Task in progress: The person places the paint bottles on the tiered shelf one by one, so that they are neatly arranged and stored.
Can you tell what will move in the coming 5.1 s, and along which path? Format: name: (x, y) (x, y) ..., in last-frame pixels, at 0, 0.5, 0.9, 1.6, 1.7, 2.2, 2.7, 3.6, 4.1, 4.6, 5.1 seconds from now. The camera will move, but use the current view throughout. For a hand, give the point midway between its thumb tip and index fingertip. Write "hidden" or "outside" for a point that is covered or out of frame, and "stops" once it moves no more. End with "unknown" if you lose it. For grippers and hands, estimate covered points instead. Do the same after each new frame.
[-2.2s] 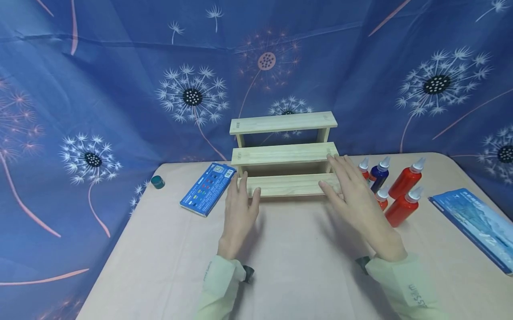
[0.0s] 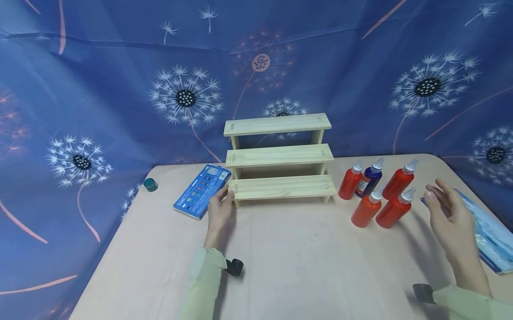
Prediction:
red paint bottle: (394, 210) (394, 210) (394, 210) (395, 209) (394, 209) (397, 211) (405, 209) (385, 206) (350, 203) (333, 193) (320, 178)
right hand: (442, 186) (434, 194) (419, 199) (403, 201) (402, 201) (405, 203) (413, 200) (394, 199) (361, 195) (342, 185) (326, 171)

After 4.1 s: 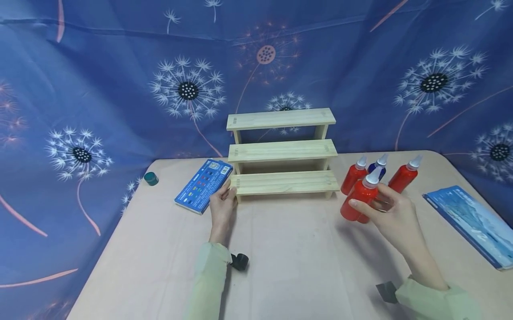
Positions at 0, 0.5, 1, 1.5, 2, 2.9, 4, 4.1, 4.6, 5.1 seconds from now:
red paint bottle: (360, 198) (342, 188) (329, 173) (320, 161) (315, 149) (312, 134) stops
right hand: (366, 191) (347, 181) (331, 167) (323, 154) (317, 141) (314, 124) (317, 121) (320, 120) (338, 123) (367, 134)

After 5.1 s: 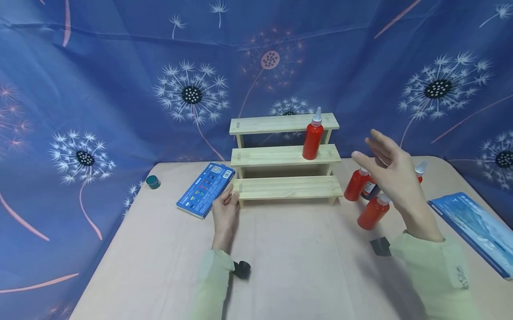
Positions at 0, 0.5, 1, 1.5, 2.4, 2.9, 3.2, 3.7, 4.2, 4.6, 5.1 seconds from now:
orange-red paint bottle: (374, 212) (374, 212) (374, 212) (374, 211) (371, 210) (351, 195) (338, 188) (315, 173) (297, 159) (287, 149) (279, 141)
right hand: (371, 140) (399, 162) (400, 190) (389, 204) (376, 203) (354, 191) (340, 183) (317, 168) (298, 156) (288, 147) (279, 139)

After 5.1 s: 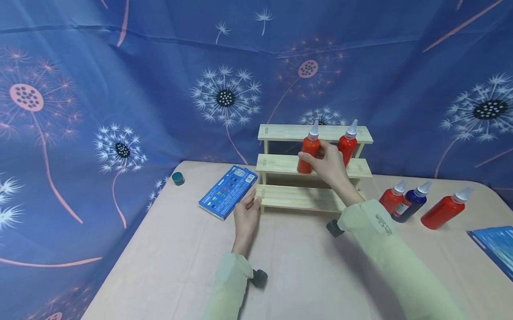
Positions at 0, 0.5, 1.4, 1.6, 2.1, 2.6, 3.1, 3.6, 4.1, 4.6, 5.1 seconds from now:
right hand: (309, 149) (306, 148) (315, 156) (319, 164) (333, 185) (367, 199) (411, 213) (451, 221) (468, 217) (464, 205) (453, 205)

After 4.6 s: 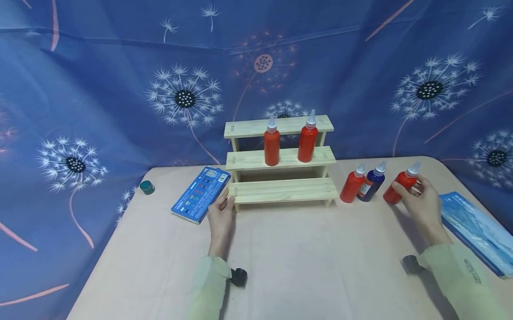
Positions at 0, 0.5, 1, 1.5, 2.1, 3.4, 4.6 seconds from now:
red paint bottle: (402, 186) (401, 186) (405, 192) (394, 195) (353, 187) (320, 176) (320, 176)
right hand: (416, 178) (407, 179) (411, 185) (398, 188) (356, 181) (321, 172) (365, 160)

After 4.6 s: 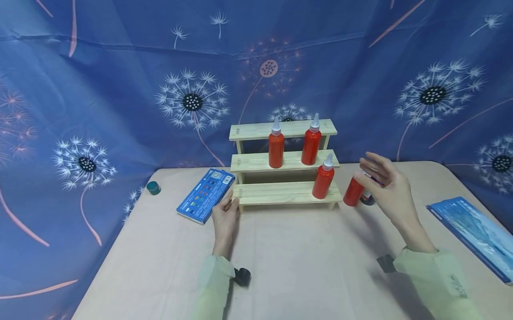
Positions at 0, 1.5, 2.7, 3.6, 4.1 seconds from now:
blue paint bottle: (368, 196) (374, 183) (383, 189) (335, 192) (305, 190)
right hand: (368, 163) (388, 180) (392, 182) (341, 187) (311, 186)

